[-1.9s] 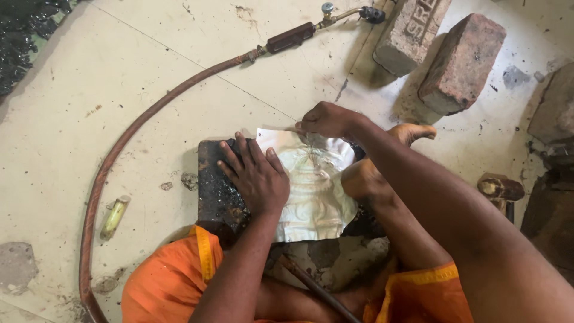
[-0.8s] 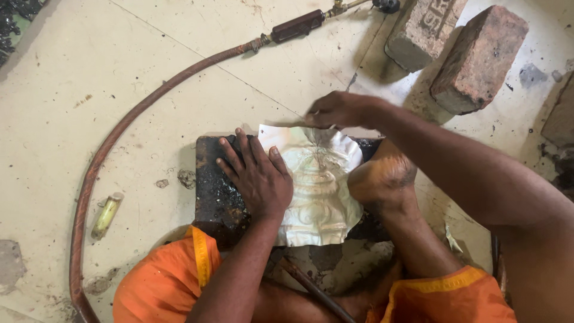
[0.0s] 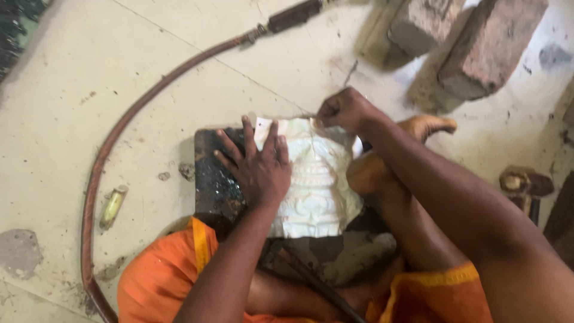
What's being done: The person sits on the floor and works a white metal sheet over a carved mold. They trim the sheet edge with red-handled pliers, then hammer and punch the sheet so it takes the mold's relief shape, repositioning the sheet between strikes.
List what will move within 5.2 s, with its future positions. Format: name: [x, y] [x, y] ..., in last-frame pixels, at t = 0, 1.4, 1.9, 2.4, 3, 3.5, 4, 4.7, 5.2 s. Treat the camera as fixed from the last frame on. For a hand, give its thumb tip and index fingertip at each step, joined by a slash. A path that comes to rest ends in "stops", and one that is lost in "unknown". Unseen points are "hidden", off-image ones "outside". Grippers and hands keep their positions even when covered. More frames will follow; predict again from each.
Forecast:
small hammer with long dark handle: [321, 287] [323, 287] [425, 215] [425, 175] [382, 171] [382, 176] [423, 147] [384, 126] [368, 147]
right hand: [321, 125]/[319, 120] [380, 141]/[392, 121] [421, 266]/[423, 236] [437, 206]/[431, 183] [403, 194]/[399, 189] [416, 180]/[408, 160] [423, 173]/[415, 159] [388, 160]/[382, 139] [382, 175]/[369, 140]

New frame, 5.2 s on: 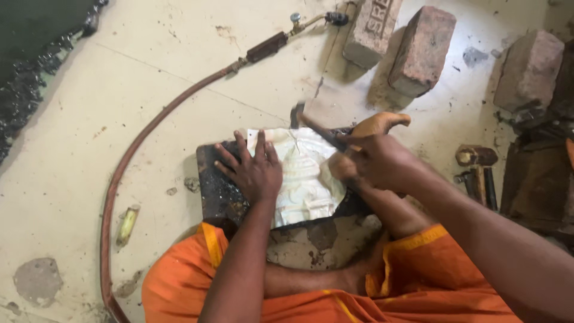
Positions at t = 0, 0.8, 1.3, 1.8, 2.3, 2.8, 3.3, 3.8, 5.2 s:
small hammer with long dark handle: [341, 145] [348, 154] [352, 132] [343, 131] [344, 174] [374, 318] [373, 312] [378, 320] [369, 309]
left hand: [269, 145]/[261, 131] [270, 144]/[262, 130] [267, 144]/[258, 129] [268, 144]/[259, 129] [267, 143]/[258, 130] [267, 133]/[243, 114] [249, 163]/[231, 153] [260, 177]/[243, 169] [253, 175]/[246, 169]
right hand: [354, 163]/[339, 137] [356, 182]/[349, 162] [362, 166]/[353, 150] [354, 154]/[343, 139] [360, 193]/[350, 174] [350, 123]/[350, 104] [360, 119]/[360, 105] [375, 293]/[372, 282] [331, 186]/[339, 176]

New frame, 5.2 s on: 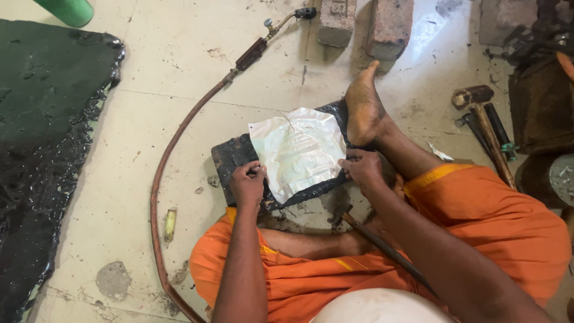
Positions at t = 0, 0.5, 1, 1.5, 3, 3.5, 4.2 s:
embossed white metal sheet: [298, 153] [301, 153] [303, 152] [380, 146] [379, 157] [309, 156] [302, 154]
left hand: [265, 167]/[259, 163] [267, 168]/[259, 158] [270, 164]/[263, 158] [326, 182]/[320, 169] [331, 181]/[328, 170] [272, 174]/[268, 167] [280, 163]/[261, 154]
right hand: [336, 159]/[342, 149] [342, 162]/[348, 152] [345, 160]/[350, 150] [428, 159]/[428, 150] [425, 174]/[425, 165] [353, 160]/[359, 157] [298, 172]/[310, 133]

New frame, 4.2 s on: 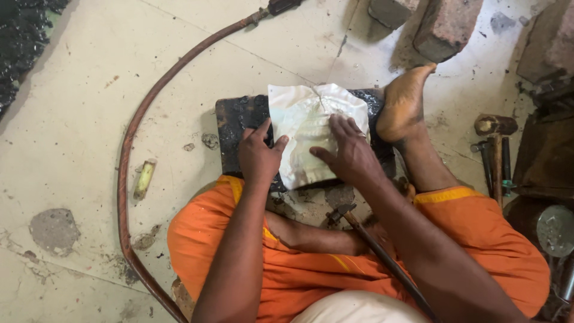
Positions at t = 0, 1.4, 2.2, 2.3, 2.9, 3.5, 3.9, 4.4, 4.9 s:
embossed white metal sheet: [317, 135] [319, 130] [319, 130] [319, 129] [320, 132] [308, 128] [313, 126] [338, 81] [346, 93]
small hammer with long dark handle: [386, 260] [386, 260] [386, 260] [386, 260] [386, 260] [405, 265] [529, 247] [538, 256] [540, 256]
left hand: [289, 138]/[268, 121] [290, 135]/[274, 123] [289, 133]/[275, 121] [289, 133]/[276, 121] [285, 135]/[273, 123] [270, 146]/[247, 117] [313, 184]/[325, 149] [296, 88]/[305, 80] [307, 103]/[315, 94]
right hand: [309, 154]/[332, 114] [301, 174]/[339, 124] [300, 174]/[341, 121] [301, 173]/[342, 120] [359, 195]/[374, 165] [373, 252]/[372, 233] [485, 244]/[505, 227] [487, 251]/[509, 242] [487, 254]/[507, 246]

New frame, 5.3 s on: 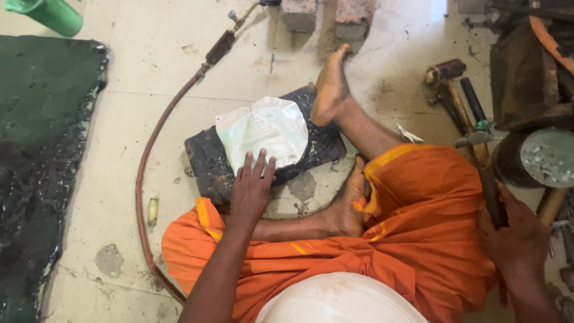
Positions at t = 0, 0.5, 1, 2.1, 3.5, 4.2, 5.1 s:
embossed white metal sheet: [263, 135] [263, 135] [264, 133] [266, 109] [262, 122] [230, 100] [263, 135]
small hammer with long dark handle: [491, 190] [542, 233] [523, 282] hidden hidden hidden hidden
left hand: [268, 180]/[272, 158] [286, 170]/[278, 145] [274, 162]/[280, 144] [251, 123]/[252, 120] [255, 151]/[263, 129] [208, 101]/[221, 92] [273, 176]/[279, 155]
right hand: [482, 207]/[501, 186] [520, 242]/[532, 241] [508, 258]/[531, 259] [490, 256]/[505, 240] [494, 257]/[507, 246] stops

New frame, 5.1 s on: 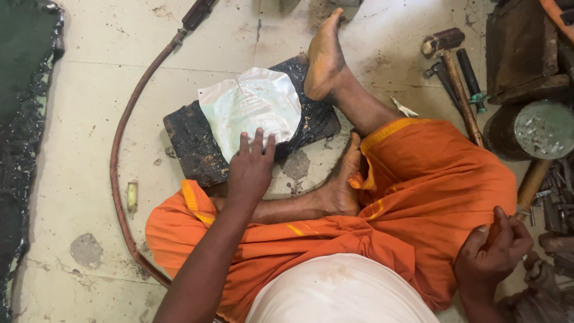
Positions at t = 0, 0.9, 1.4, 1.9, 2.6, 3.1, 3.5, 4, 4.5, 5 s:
embossed white metal sheet: [250, 109] [261, 110] [262, 110] [257, 110] [253, 109] [259, 112] [260, 113] stops
left hand: [263, 155]/[269, 131] [234, 142]/[224, 138] [238, 145]/[224, 138] [228, 139]/[211, 128] [261, 148]/[245, 125] [225, 134]/[208, 124] [230, 135]/[219, 126] [232, 136]/[223, 131] [233, 135]/[224, 129] [236, 134]/[227, 127]
right hand: [485, 229]/[495, 217] [506, 218]/[506, 204] [507, 222]/[507, 201] [491, 217]/[496, 199] [316, 18]/[300, 3] [321, 1]/[298, 8] [337, 14]/[315, 21] [342, 16]/[319, 24] [339, 12]/[314, 22] [338, 10]/[313, 21]

